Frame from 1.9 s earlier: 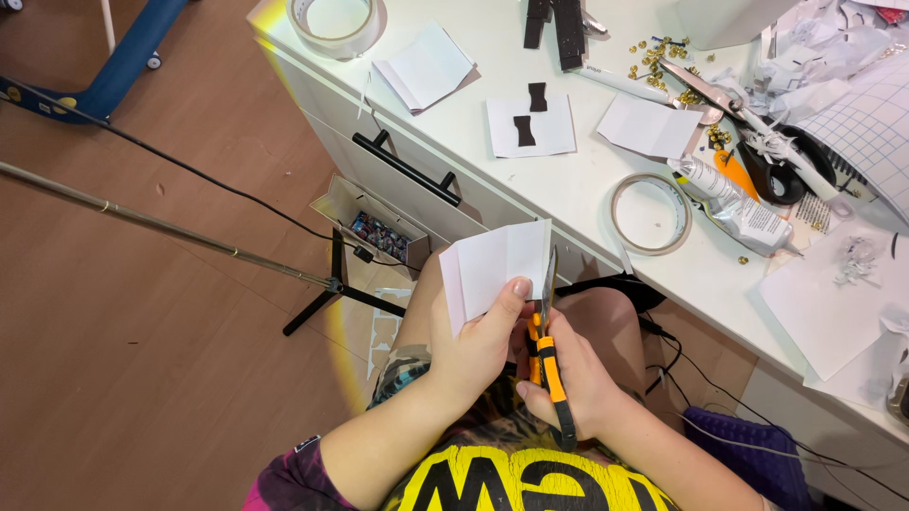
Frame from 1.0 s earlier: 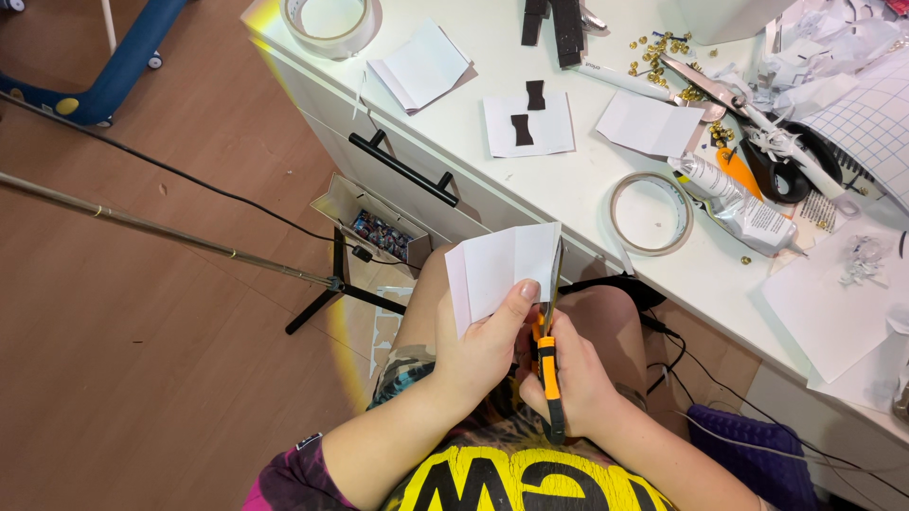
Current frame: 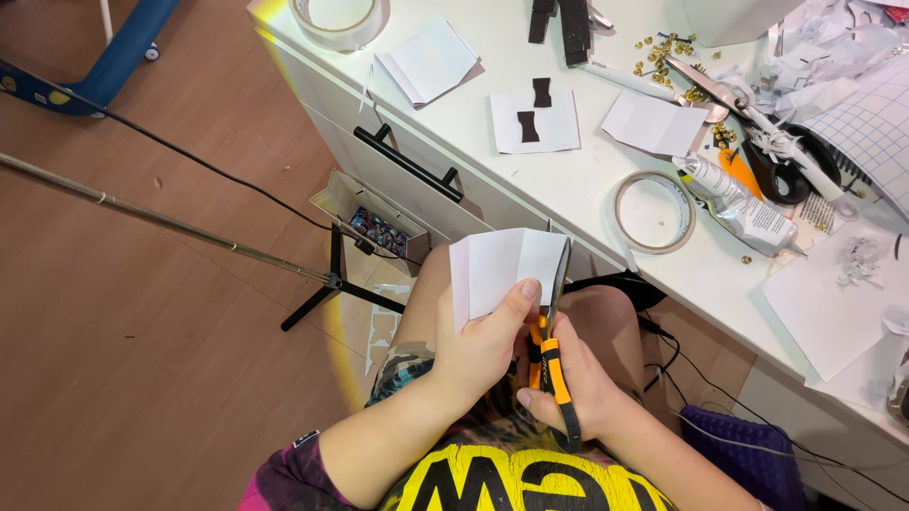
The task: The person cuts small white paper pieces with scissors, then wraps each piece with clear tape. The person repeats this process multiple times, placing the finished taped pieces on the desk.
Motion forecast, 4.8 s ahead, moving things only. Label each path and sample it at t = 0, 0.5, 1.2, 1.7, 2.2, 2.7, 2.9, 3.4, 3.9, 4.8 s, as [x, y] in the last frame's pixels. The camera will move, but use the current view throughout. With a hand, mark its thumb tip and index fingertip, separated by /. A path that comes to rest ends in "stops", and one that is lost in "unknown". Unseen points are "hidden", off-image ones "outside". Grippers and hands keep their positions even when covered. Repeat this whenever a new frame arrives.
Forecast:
orange and black scissors: [548, 335] [572, 321] [550, 346] [549, 352] [555, 349] [556, 349] [556, 351] [556, 337] [537, 345] [543, 318]
folded white paper with dark blue print: [507, 270] [532, 240] [516, 292] [504, 312] [511, 321] [512, 323] [513, 322] [539, 292] [649, 220] [641, 218]
left hand: [528, 284]/[526, 277] [508, 301]/[481, 218] [520, 253]/[509, 259] [517, 261]/[508, 267] [529, 275]/[518, 277] [532, 275]/[518, 282] [532, 273]/[522, 278] [538, 254]/[535, 250] [646, 189]/[645, 171] [491, 299]/[479, 305]
right hand: [519, 390]/[520, 311] [543, 378]/[541, 305] [540, 410]/[522, 333] [543, 416]/[525, 356] [530, 393]/[529, 348] [533, 386]/[537, 349] [532, 383]/[537, 345] [525, 370]/[548, 314] [515, 403]/[535, 321] [534, 364]/[549, 292]

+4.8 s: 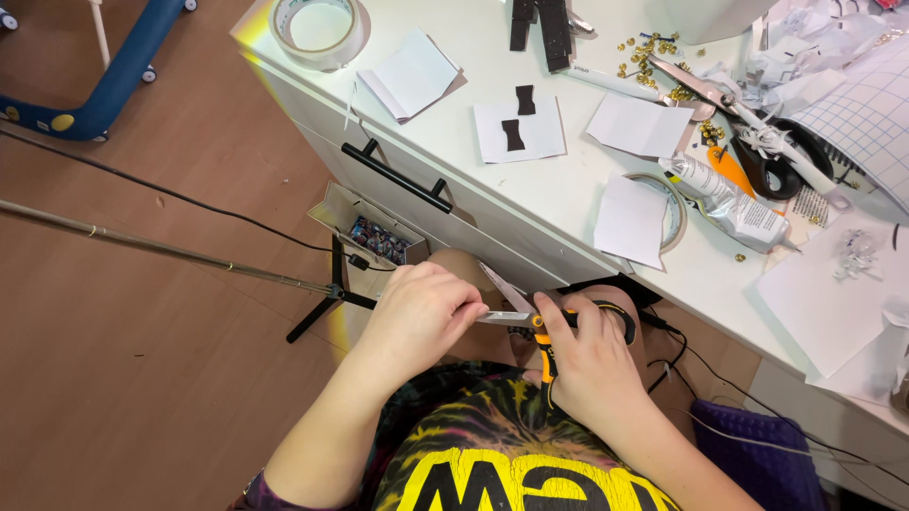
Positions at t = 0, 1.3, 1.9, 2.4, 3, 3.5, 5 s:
thin white offcut strip: [497, 317] [356, 98] [362, 98] [356, 120] stops
left hand: [484, 308]/[473, 314] [344, 108]/[346, 108] [356, 121]/[359, 118] [395, 137]/[363, 103] [497, 305]/[487, 296] [492, 327]/[496, 344] [462, 346]/[497, 343]
right hand: [533, 370]/[544, 297] [538, 384]/[542, 308] [527, 386]/[536, 310] [527, 395]/[535, 314] [559, 356]/[550, 296] [541, 332]/[540, 304] [543, 332]/[530, 316]

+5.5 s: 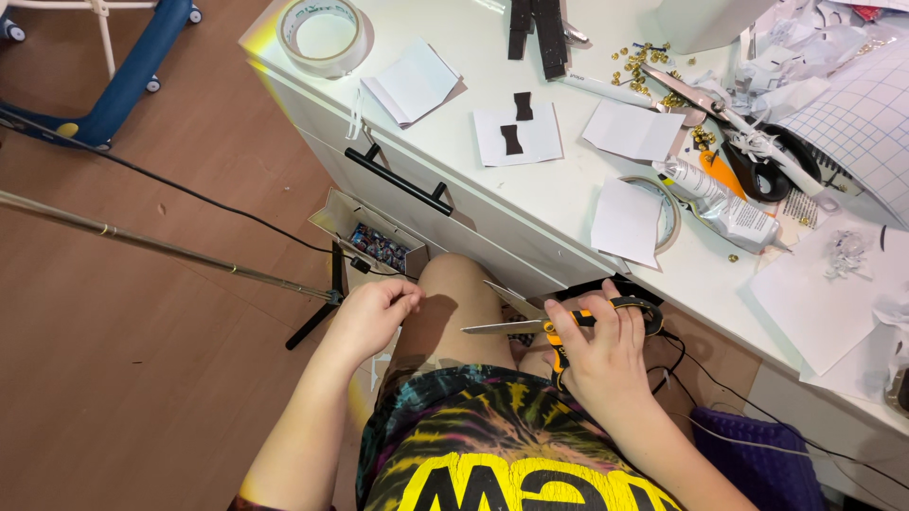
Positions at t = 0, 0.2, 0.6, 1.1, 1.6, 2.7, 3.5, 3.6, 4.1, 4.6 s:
orange and black scissors: [551, 326] [549, 327] [554, 328] [561, 334] [584, 337] [756, 230] stops
folded white paper with dark blue print: [626, 221] [626, 221] [626, 221] [626, 221] [626, 221] [612, 202] [604, 175] [619, 140] [652, 132] [632, 132]
left hand: [414, 299]/[426, 298] [459, 328]/[461, 312] [475, 339]/[478, 331] [434, 289]/[421, 292] [414, 269]/[412, 267] [592, 215]/[592, 210] [571, 158]/[588, 118] [588, 130]/[603, 103] [649, 166]/[659, 149] [475, 232]/[465, 240]
right hand: [545, 344]/[554, 305] [544, 349]/[552, 306] [560, 351]/[557, 307] [545, 392]/[559, 314] [558, 399]/[574, 321] [744, 302]/[728, 217] [742, 296]/[729, 212] [742, 296]/[728, 214] [741, 294]/[728, 216] [734, 297]/[730, 217]

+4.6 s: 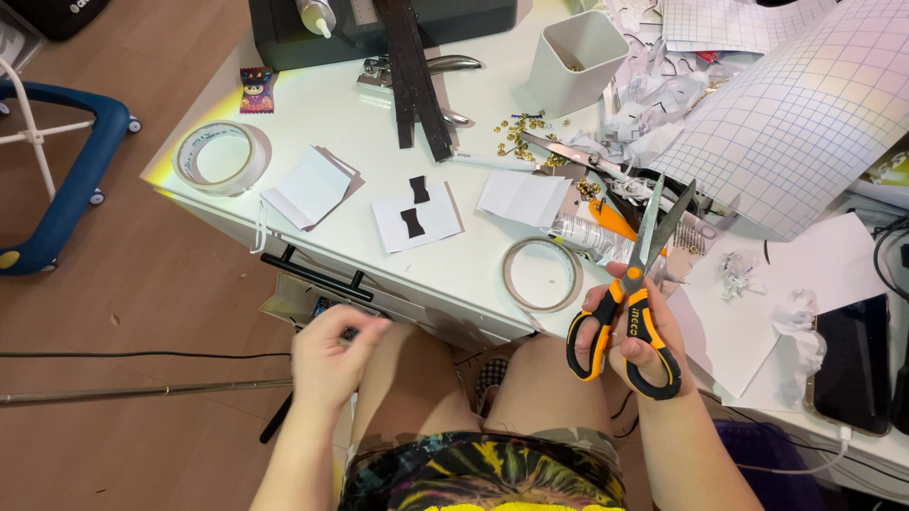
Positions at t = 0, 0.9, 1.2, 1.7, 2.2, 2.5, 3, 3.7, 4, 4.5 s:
orange and black scissors: [633, 280] [629, 284] [630, 285] [599, 293] [607, 225] [580, 196] [587, 194] stops
folded white paper with pink and turquoise print: [307, 187] [307, 187] [307, 187] [307, 187] [307, 187] [307, 187] [317, 179] [301, 154] [233, 146] [459, 416]
thin white tape roll: [543, 274] [543, 274] [543, 274] [543, 274] [543, 274] [543, 274] [543, 274] [523, 286] [546, 310] [526, 353]
left hand: [387, 320]/[379, 329] [337, 335]/[327, 342] [337, 334]/[343, 322] [345, 346]/[342, 353] [344, 348]/[337, 353] [354, 341]/[345, 343] [355, 189]/[331, 170] [287, 172]/[292, 170] [217, 185]/[215, 188] [425, 376]/[423, 385]
right hand: [625, 348]/[614, 267] [611, 351]/[608, 272] [611, 350]/[609, 272] [567, 355]/[584, 272] [635, 273]/[608, 212] [610, 232]/[589, 202] [543, 282]/[546, 269] [521, 314]/[524, 308] [571, 351]/[575, 340] [538, 384]/[512, 371]

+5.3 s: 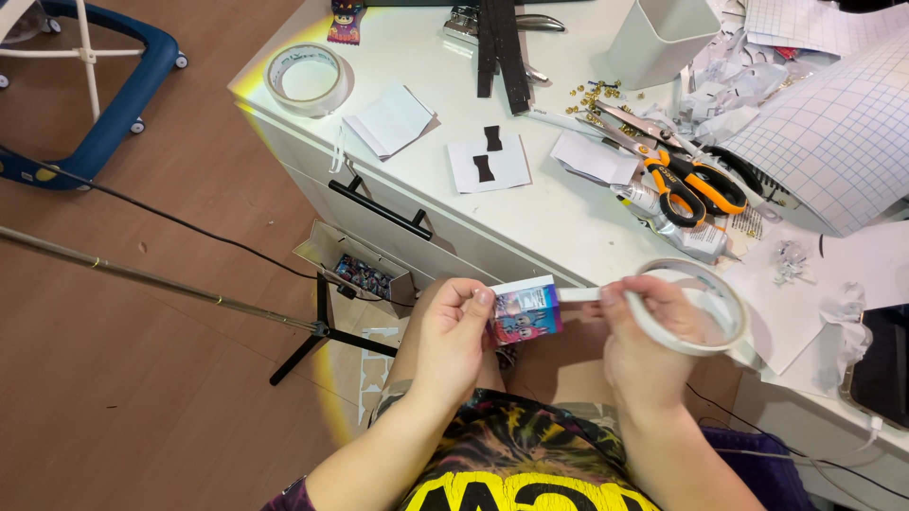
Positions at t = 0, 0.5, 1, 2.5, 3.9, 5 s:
folded white paper with pink and turquoise print: [525, 309] [544, 307] [551, 312] [541, 314] [527, 310] [557, 332]
thin white tape roll: [686, 307] [648, 299] [654, 297] [655, 296] [642, 260] [678, 285]
left hand: [484, 288]/[490, 292] [497, 290]/[515, 284] [531, 303]/[543, 284] [508, 298]/[522, 310] [491, 289]/[498, 305] [528, 324]/[525, 326]
right hand: [597, 288]/[620, 280] [569, 286]/[601, 278] [559, 294]/[591, 283] [555, 293]/[580, 285] [563, 269]/[577, 264] [580, 306]/[601, 299]

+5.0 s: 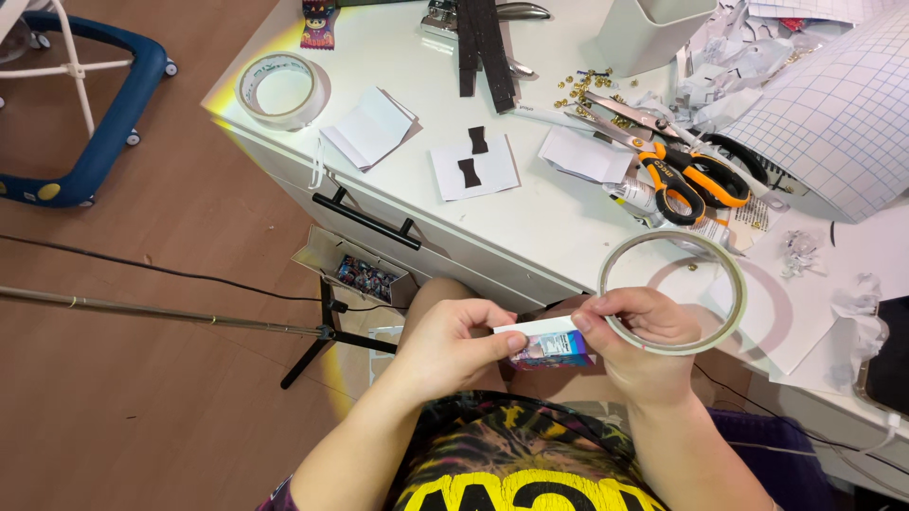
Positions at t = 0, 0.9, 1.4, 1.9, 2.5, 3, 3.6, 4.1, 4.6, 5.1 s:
orange and black scissors: [659, 156] [659, 156] [659, 156] [655, 155] [721, 193] [563, 361] [547, 325] stops
folded white paper with pink and turquoise print: [548, 343] [519, 336] [511, 295] [500, 268] [488, 256] [488, 256] [494, 261] stops
thin white tape roll: [672, 292] [603, 248] [582, 235] [579, 228] stops
left hand: [519, 335]/[517, 335] [539, 336]/[542, 326] [518, 300]/[517, 287] [498, 287]/[465, 262] [501, 288]/[483, 255] stops
right hand: [572, 315]/[593, 307] [568, 286]/[582, 314] [573, 250]/[592, 242] [683, 195]/[672, 153] [723, 294]/[721, 178] [573, 420]/[543, 348] [548, 382]/[527, 312] [548, 382]/[525, 312] [547, 379]/[527, 317] [544, 378]/[528, 322]

